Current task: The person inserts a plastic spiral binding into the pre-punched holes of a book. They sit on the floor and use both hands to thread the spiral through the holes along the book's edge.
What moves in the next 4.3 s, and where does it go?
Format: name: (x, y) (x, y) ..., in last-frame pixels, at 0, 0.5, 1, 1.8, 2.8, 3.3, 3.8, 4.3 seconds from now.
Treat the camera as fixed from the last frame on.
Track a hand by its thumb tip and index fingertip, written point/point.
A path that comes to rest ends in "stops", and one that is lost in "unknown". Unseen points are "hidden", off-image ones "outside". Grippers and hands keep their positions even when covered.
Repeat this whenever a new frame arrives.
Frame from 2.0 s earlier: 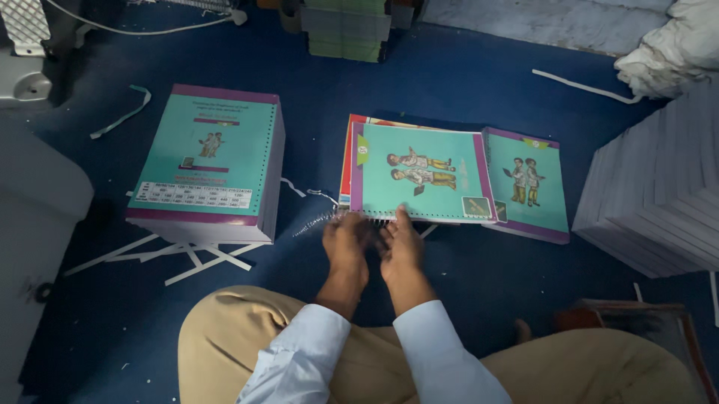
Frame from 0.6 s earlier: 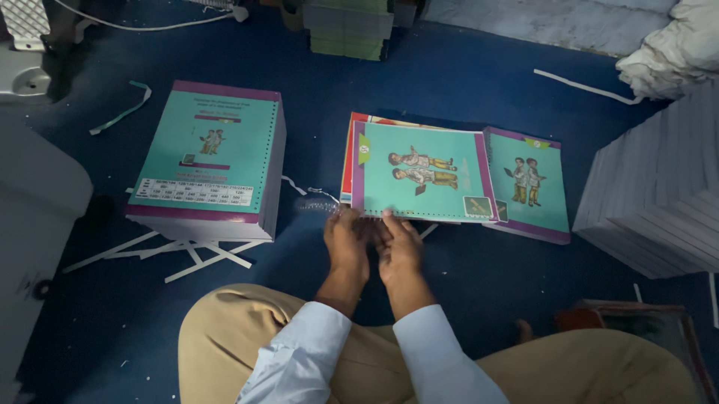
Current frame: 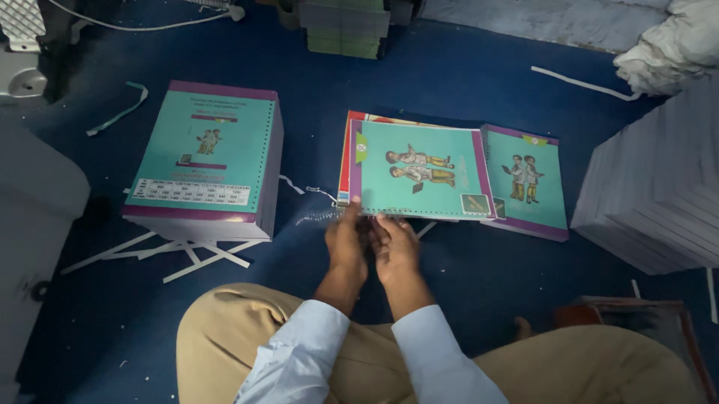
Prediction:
left hand: (355, 202)/(361, 211) (360, 210)/(343, 210) (356, 208)/(344, 208) (352, 212)/(343, 208) (357, 216)/(353, 209) (358, 202)/(360, 212) (366, 213)/(358, 213) (366, 210)/(356, 213)
right hand: (382, 219)/(390, 213) (385, 205)/(383, 212) (405, 220)/(402, 215) (407, 207)/(397, 214) (388, 207)/(388, 210) (384, 216)/(390, 208) (391, 207)/(384, 214) (402, 213)/(397, 212)

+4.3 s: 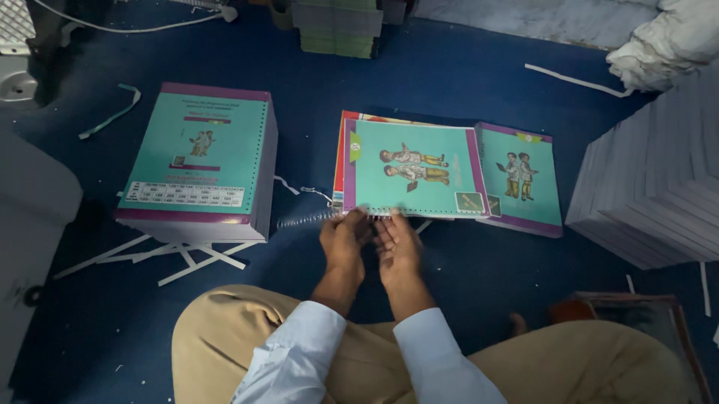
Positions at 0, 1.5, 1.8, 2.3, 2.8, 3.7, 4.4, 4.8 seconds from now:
left hand: (360, 210)/(351, 213) (356, 202)/(355, 212) (357, 215)/(344, 205) (353, 206)/(356, 207) (361, 208)/(349, 212) (347, 209)/(348, 209) (355, 204)/(348, 213) (354, 214)/(335, 208)

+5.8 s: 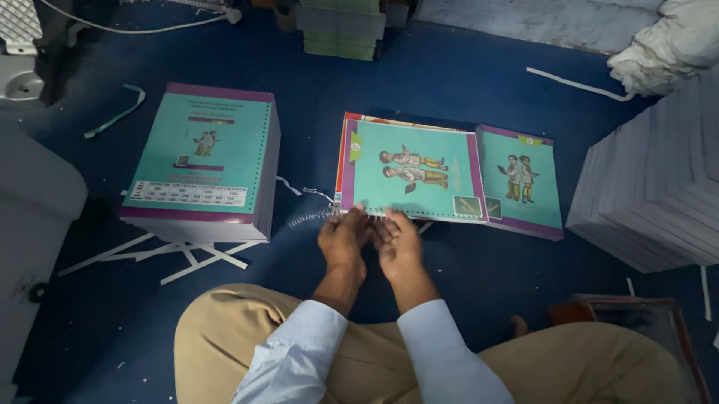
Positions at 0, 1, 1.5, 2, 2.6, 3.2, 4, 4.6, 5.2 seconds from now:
right hand: (393, 212)/(391, 210) (415, 222)/(411, 217) (416, 214)/(409, 215) (418, 213)/(405, 213) (420, 214)/(405, 213) (419, 205)/(402, 224) (408, 207)/(391, 213) (394, 206)/(394, 211) (399, 212)/(395, 213)

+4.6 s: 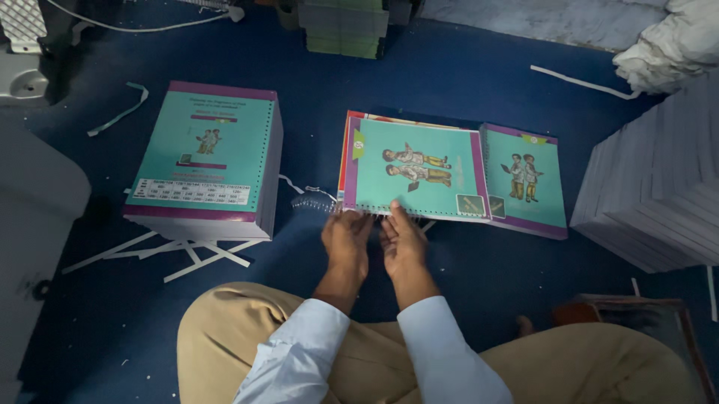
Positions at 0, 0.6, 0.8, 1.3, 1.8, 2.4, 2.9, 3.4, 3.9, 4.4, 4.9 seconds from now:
left hand: (356, 212)/(352, 202) (359, 207)/(357, 208) (363, 205)/(355, 211) (363, 202)/(356, 210) (357, 209)/(356, 207) (356, 208)/(358, 205) (363, 199)/(362, 208) stops
right hand: (395, 205)/(395, 209) (401, 211)/(396, 212) (408, 210)/(404, 211) (421, 211)/(414, 211) (423, 201)/(407, 217) (407, 207)/(401, 210) (404, 213)/(406, 211) (412, 206)/(402, 210) (404, 209)/(401, 212) (402, 214)/(404, 212) (405, 207)/(399, 212)

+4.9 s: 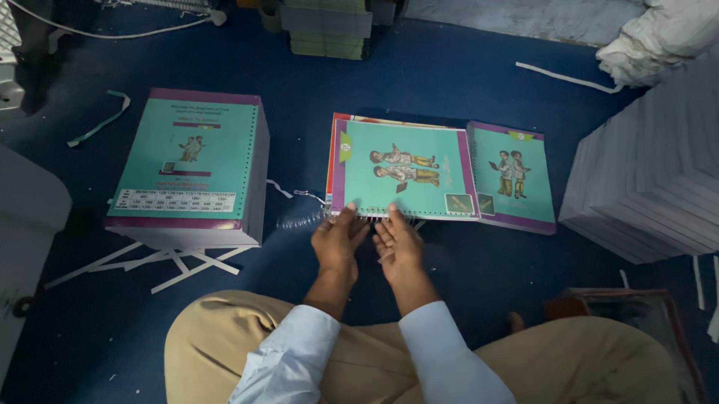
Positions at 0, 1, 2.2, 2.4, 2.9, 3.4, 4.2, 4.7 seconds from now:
right hand: (395, 208)/(389, 213) (420, 214)/(405, 212) (416, 209)/(402, 225) (415, 210)/(401, 211) (411, 209)/(401, 214) (400, 217)/(398, 216) (398, 210)/(395, 219) (420, 215)/(417, 219)

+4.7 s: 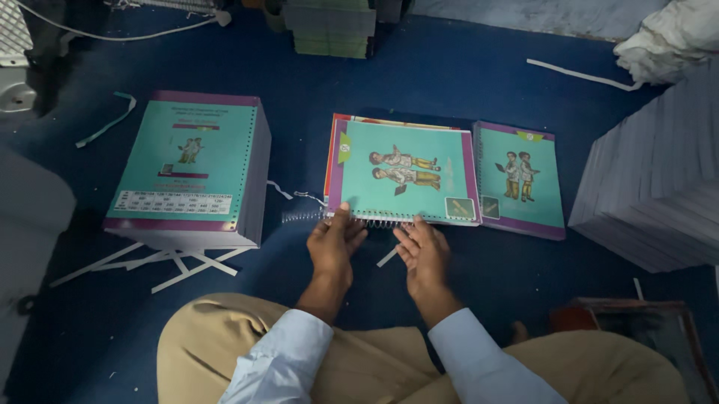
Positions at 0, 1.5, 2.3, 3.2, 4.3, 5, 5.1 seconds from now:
right hand: (419, 219)/(418, 222) (405, 221)/(405, 213) (398, 221)/(397, 215) (400, 216)/(393, 218) (426, 216)/(416, 219) (405, 220)/(404, 213) (404, 221)/(406, 214)

